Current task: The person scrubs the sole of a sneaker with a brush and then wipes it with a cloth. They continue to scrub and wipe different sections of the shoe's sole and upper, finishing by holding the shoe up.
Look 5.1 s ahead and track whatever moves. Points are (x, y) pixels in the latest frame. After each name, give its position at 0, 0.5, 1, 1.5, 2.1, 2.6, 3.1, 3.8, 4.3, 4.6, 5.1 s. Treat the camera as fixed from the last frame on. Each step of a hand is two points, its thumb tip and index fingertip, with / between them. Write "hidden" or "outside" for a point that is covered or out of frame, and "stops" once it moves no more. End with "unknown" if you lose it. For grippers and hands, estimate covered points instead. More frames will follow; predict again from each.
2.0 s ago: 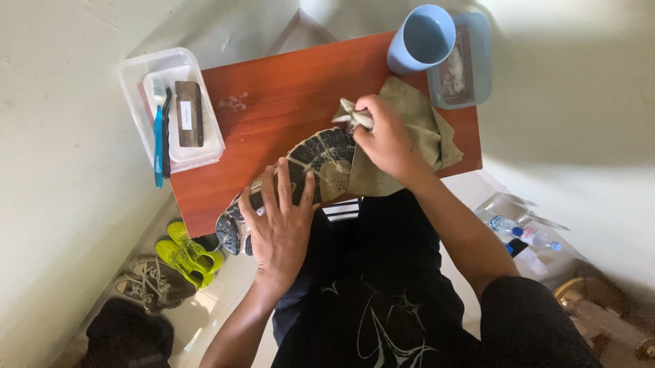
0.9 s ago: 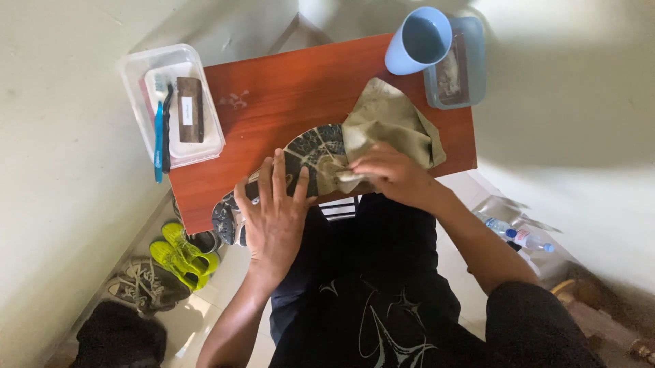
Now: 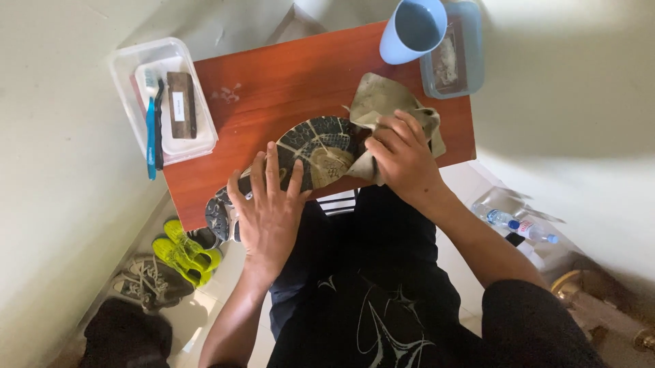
olive green cloth: (394, 124) (374, 126) (374, 124) (380, 129) (352, 123) (369, 131) (351, 124) (366, 125) (407, 131) (382, 123) (363, 124)
right hand: (375, 137)/(372, 147) (319, 171)/(322, 149) (349, 166)/(333, 160) (357, 158)/(340, 146) (324, 163)/(320, 165) (337, 177)/(339, 162) (306, 161)/(299, 167) (339, 143)/(324, 139) (384, 134)/(376, 132) (344, 139)/(335, 137) (337, 171)/(330, 182)

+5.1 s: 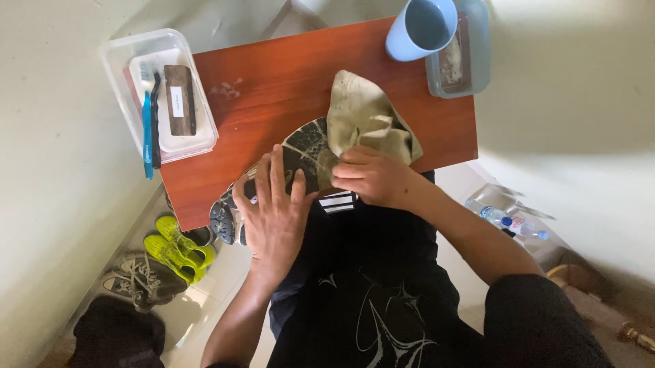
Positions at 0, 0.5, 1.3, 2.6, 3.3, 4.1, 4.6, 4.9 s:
white and black sneaker: (283, 176) (284, 172) (289, 176) (295, 168) stops
olive green cloth: (369, 123) (408, 116) (424, 126) (395, 128) stops
left hand: (313, 193)/(298, 176) (294, 192)/(291, 176) (288, 202)/(273, 202) (309, 189)/(307, 159) stops
right hand: (343, 171)/(334, 182) (386, 156)/(397, 110) (455, 128)/(456, 130) (326, 173)/(317, 167) (390, 167)/(385, 147) (362, 190)/(346, 182) (320, 147)/(320, 150) (336, 168)/(337, 166)

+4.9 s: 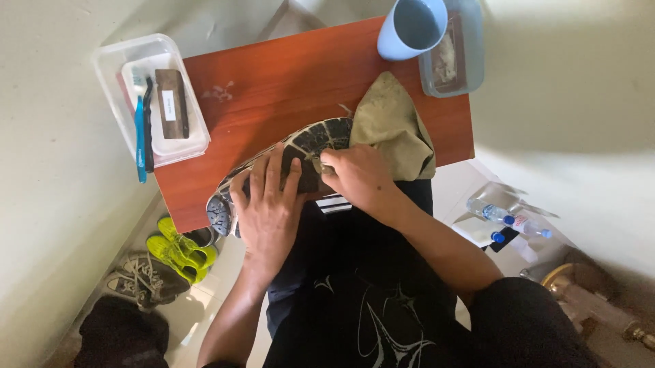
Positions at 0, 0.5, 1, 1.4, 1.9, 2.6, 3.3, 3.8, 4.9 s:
white and black sneaker: (283, 172) (286, 172) (285, 172) (285, 171) (284, 178) (290, 176) (290, 177) (291, 183) (291, 177)
olive green cloth: (392, 129) (399, 129) (396, 131) (396, 130) (410, 133) (410, 125) (408, 125) stops
left hand: (298, 195)/(297, 164) (298, 195)/(296, 165) (300, 198)/(299, 164) (300, 195)/(298, 164) (287, 203)/(274, 188) (295, 200)/(298, 173) (298, 200)/(302, 174) (297, 205)/(304, 180) (299, 202)/(302, 174)
right hand: (329, 171)/(329, 169) (365, 169)/(358, 163) (332, 176)/(342, 182) (352, 196)/(347, 182) (412, 146)/(431, 111) (367, 148)/(368, 151) (369, 151)/(374, 154) (353, 126)/(352, 115) (366, 155)/(365, 152)

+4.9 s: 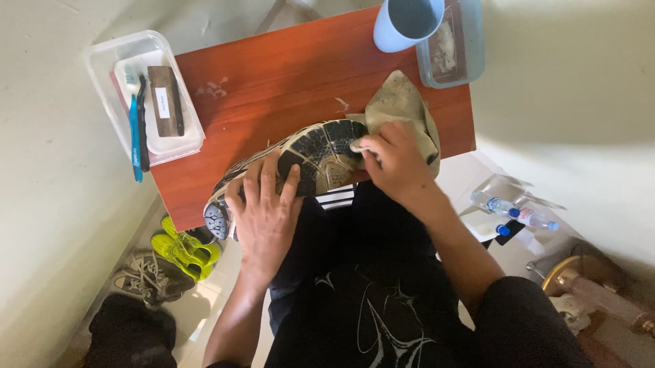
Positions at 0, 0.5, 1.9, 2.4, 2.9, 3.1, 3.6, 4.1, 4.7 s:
white and black sneaker: (286, 173) (285, 174) (285, 172) (287, 176) (285, 175) (284, 174) (282, 168) (277, 151) (288, 164)
olive green cloth: (402, 123) (398, 124) (397, 125) (398, 127) (390, 128) (393, 129) (400, 130) (400, 128) (428, 130)
left hand: (295, 199)/(296, 170) (295, 197)/(295, 169) (297, 198)/(295, 168) (299, 199)/(295, 170) (299, 198)/(296, 168) (300, 199)/(296, 166) (300, 193)/(293, 159) (318, 180)/(294, 127) (319, 189)/(281, 139)
right hand: (362, 149)/(361, 146) (335, 146)/(336, 145) (415, 128)/(421, 125) (359, 132)/(361, 125) (349, 161)/(356, 171) (361, 179)/(368, 185) (424, 148)/(426, 161) (400, 160)/(408, 136) (430, 154)/(444, 127)

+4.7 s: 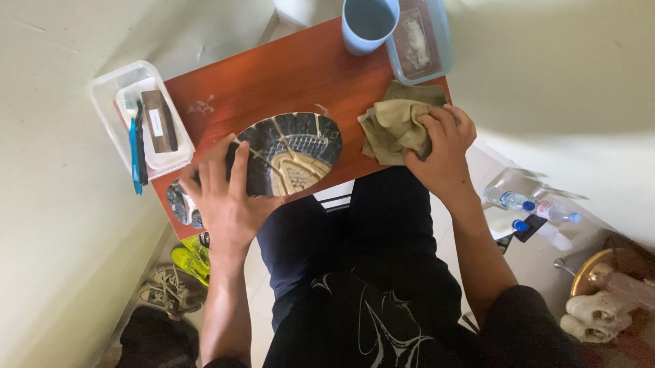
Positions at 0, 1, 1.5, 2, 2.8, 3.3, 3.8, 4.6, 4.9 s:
white and black sneaker: (260, 166) (285, 169) (263, 147) (271, 166) (294, 150) (300, 143) (281, 129) (267, 118) (265, 116)
left hand: (296, 188)/(248, 142) (314, 195)/(260, 190) (281, 172)/(224, 169) (227, 174)/(245, 151) (237, 123)/(289, 113) (259, 142)/(272, 140) (217, 181)/(242, 148) (217, 172)/(202, 157) (268, 184)/(213, 155)
right hand: (408, 148)/(418, 120) (347, 197)/(353, 160) (334, 195)/(343, 154) (354, 214)/(363, 156) (349, 211)/(351, 162) (316, 225)/(324, 181) (270, 216)/(271, 198) (264, 199)/(239, 188) (290, 178)/(272, 162)

